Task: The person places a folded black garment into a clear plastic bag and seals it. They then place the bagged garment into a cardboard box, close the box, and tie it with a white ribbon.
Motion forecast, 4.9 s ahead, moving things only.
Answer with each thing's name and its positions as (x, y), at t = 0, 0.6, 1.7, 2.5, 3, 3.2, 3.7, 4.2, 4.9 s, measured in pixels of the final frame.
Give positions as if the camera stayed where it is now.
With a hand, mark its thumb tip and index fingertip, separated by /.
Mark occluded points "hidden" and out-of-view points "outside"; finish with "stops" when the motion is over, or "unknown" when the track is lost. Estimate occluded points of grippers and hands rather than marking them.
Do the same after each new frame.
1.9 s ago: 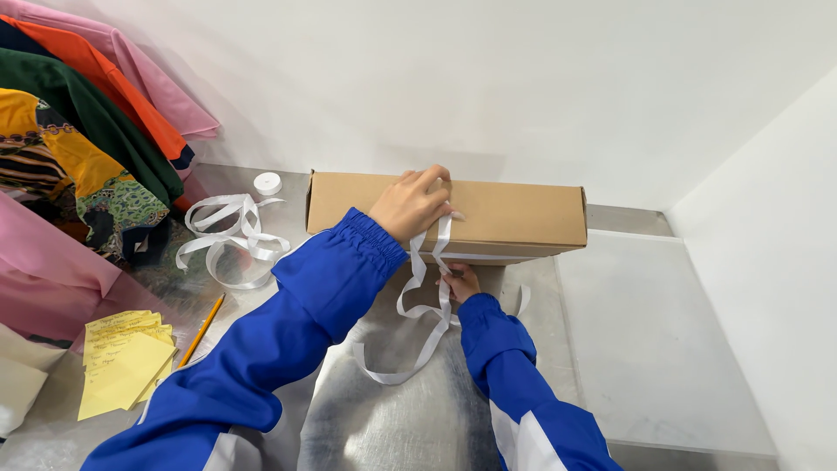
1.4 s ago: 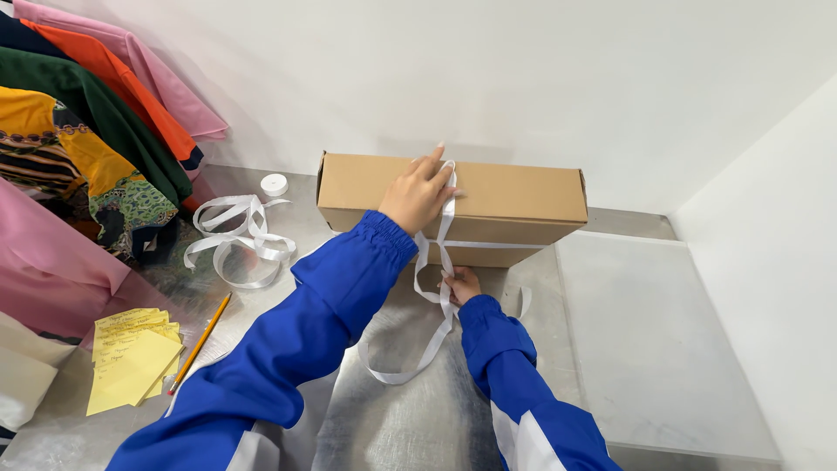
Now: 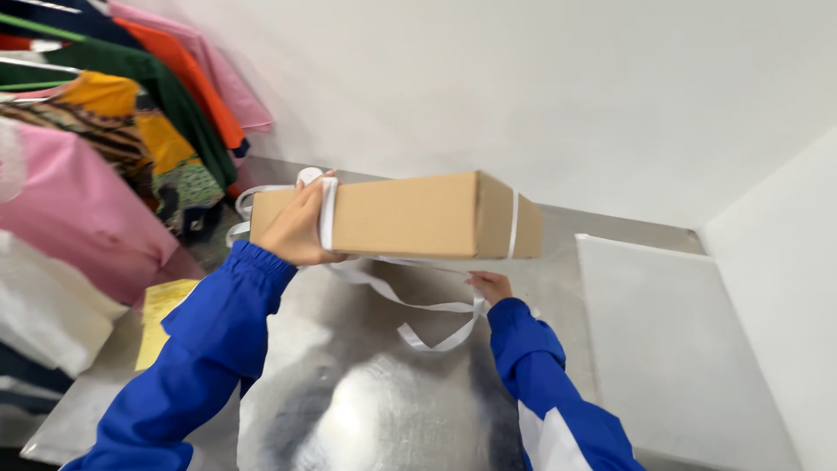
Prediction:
brown cardboard box: (399, 217) (316, 343) (379, 362) outside stops
white ribbon length: (392, 281) (374, 276) (414, 319) (418, 338) (411, 339) (410, 341) (398, 358) (390, 367) (385, 368)
left hand: (351, 259)/(342, 187) (276, 319)/(266, 263) (354, 388)/(367, 336) (378, 271)/(373, 281) (395, 270)/(397, 272) (394, 277)/(400, 283) (411, 255)/(412, 253) (386, 272)/(397, 278) (387, 264)/(396, 271)
right hand: (467, 277)/(470, 272) (490, 236)/(487, 229) (487, 237)/(483, 233) (470, 239)/(469, 246) (431, 295)/(428, 260) (443, 276)/(431, 269) (483, 243)/(477, 238) (527, 208)/(524, 205) (569, 177)/(564, 175)

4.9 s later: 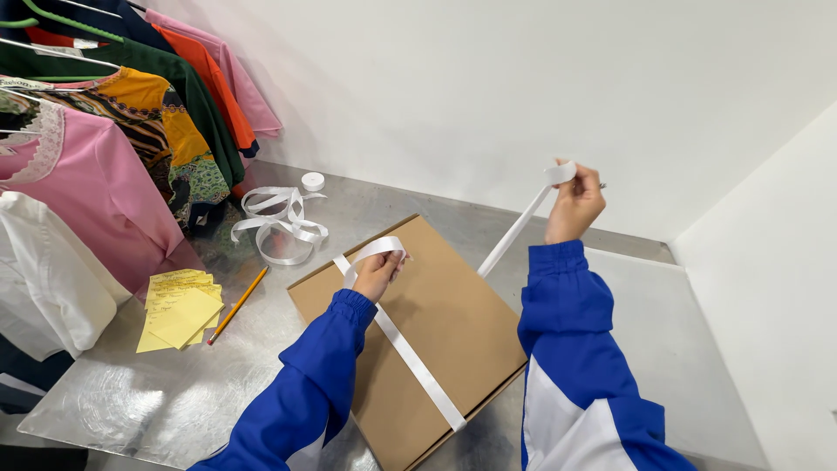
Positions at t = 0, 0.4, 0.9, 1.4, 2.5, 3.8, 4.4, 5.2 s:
white ribbon length: (398, 338) (405, 336) (401, 330) (394, 291) (394, 296) (391, 288) (408, 282) (392, 290)
left hand: (399, 248)/(407, 255) (411, 256)/(410, 251) (433, 284)/(428, 269) (422, 279)/(419, 266) (405, 280)/(403, 275) (395, 284)/(380, 273) (404, 282)/(400, 260) (383, 249)/(387, 235)
right hand: (564, 168)/(560, 165) (464, 216)/(461, 216) (414, 243)/(413, 237) (423, 265)/(427, 236) (480, 267)/(478, 263) (429, 241)/(434, 241) (425, 238)/(433, 231) (399, 280)/(397, 281)

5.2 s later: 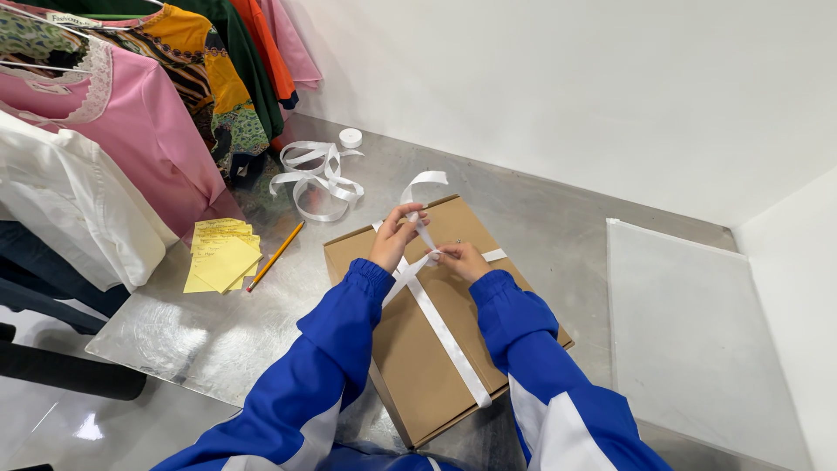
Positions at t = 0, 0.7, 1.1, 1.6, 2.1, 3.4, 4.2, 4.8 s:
white ribbon length: (421, 264) (426, 273) (426, 276) (424, 279) (419, 279) (441, 270) (426, 276) (429, 286)
left hand: (415, 221)/(420, 207) (426, 256)/(422, 254) (427, 258)/(425, 255) (368, 245)/(369, 246) (363, 261)/(341, 236) (408, 228)/(399, 232) (408, 264)/(402, 273) (418, 281)/(411, 280)
right hand: (429, 254)/(427, 255) (443, 292)/(437, 248) (448, 270)/(442, 263) (523, 242)/(511, 244) (508, 251)/(520, 237) (455, 276)/(455, 276) (444, 295)/(442, 309) (439, 326)/(436, 327)

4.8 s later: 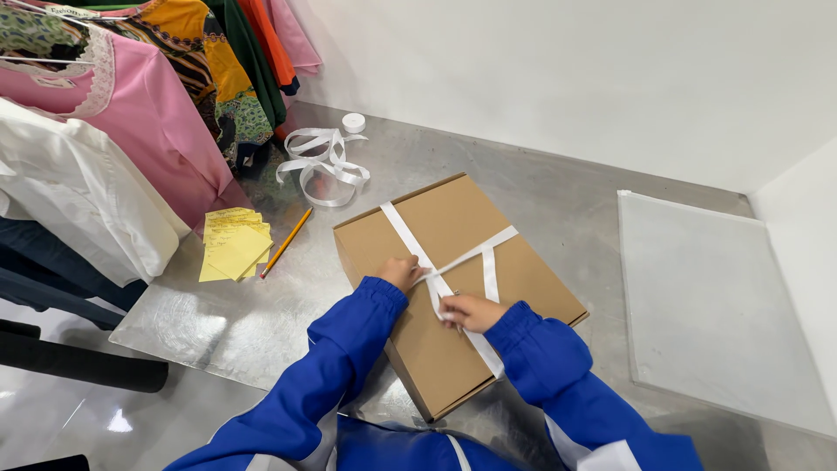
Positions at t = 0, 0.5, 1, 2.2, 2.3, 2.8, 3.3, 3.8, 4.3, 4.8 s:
left hand: (423, 269)/(416, 268) (420, 264)/(412, 264) (418, 259)/(408, 261) (415, 256)/(412, 257) (419, 250)/(411, 258) (426, 243)/(415, 248) (431, 267)/(421, 256) (423, 261)/(410, 264) (422, 242)/(422, 247) (427, 258)/(429, 249)
right hand: (445, 313)/(443, 314) (437, 276)/(436, 273) (437, 288)/(418, 269) (440, 283)/(422, 274) (440, 282)/(422, 272) (442, 289)/(420, 273) (442, 287)/(420, 273) (442, 285)/(420, 275) (438, 283)/(418, 279) (447, 283)/(436, 270)

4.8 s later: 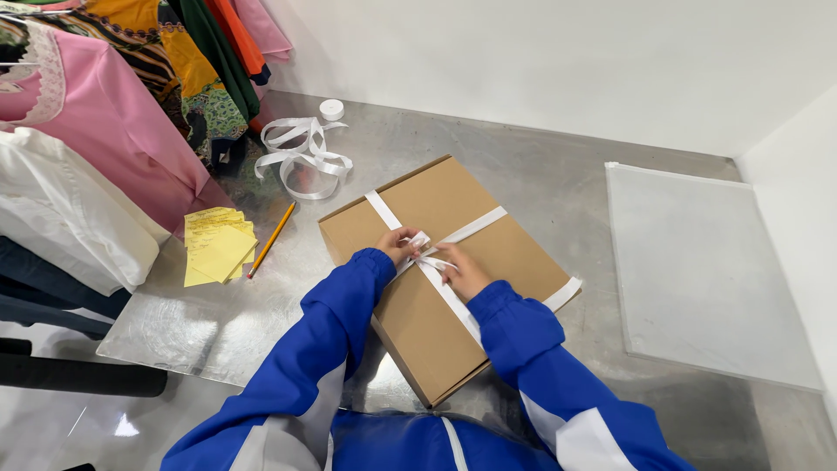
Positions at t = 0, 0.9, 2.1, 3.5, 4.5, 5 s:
white ribbon length: (426, 258) (420, 247) (416, 246) stops
left hand: (422, 242)/(424, 233) (411, 241)/(404, 227) (414, 237)/(410, 235) (418, 240)/(411, 229) (410, 238)/(401, 228) (408, 235)/(401, 228)
right hand: (445, 267)/(432, 254) (422, 232)/(419, 224) (418, 238)/(414, 227) (416, 224)/(415, 223) (422, 234)/(417, 238) (423, 242)/(421, 238)

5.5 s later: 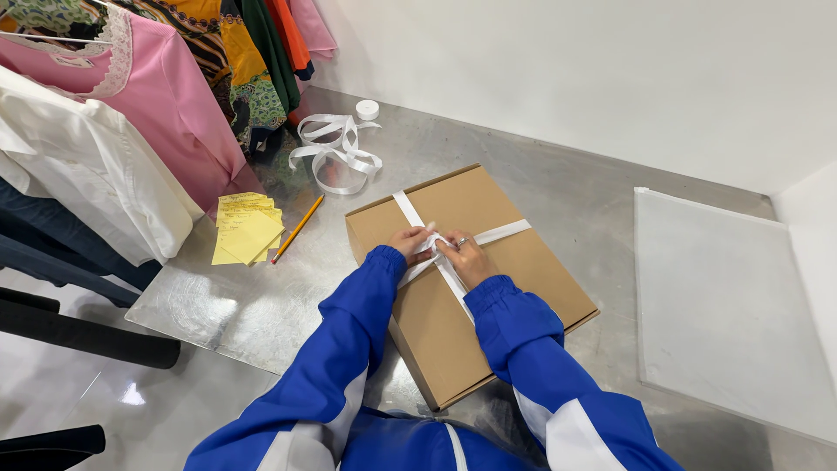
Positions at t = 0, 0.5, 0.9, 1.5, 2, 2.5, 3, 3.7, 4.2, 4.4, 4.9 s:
white ribbon length: (434, 247) (437, 251) (443, 261) (444, 265) (443, 269) (437, 264) (436, 263) (447, 266) stops
left hand: (432, 228)/(436, 230) (418, 239)/(416, 238) (412, 236)/(409, 239) (412, 232)/(404, 225) (434, 255)/(430, 254) (419, 254)/(414, 254) (397, 254)/(393, 255) (407, 251)/(398, 236) (441, 271)/(441, 262) (435, 270)/(435, 260) (419, 246)/(412, 242)
right hand: (449, 247)/(435, 243) (452, 250)/(447, 250) (459, 273)/(458, 274) (478, 258)/(472, 249) (466, 276)/(462, 267) (446, 271)/(445, 268) (448, 270)/(447, 268) (480, 298)/(483, 274) (464, 281)/(458, 271) (458, 286)/(458, 271) (465, 276)/(468, 275)

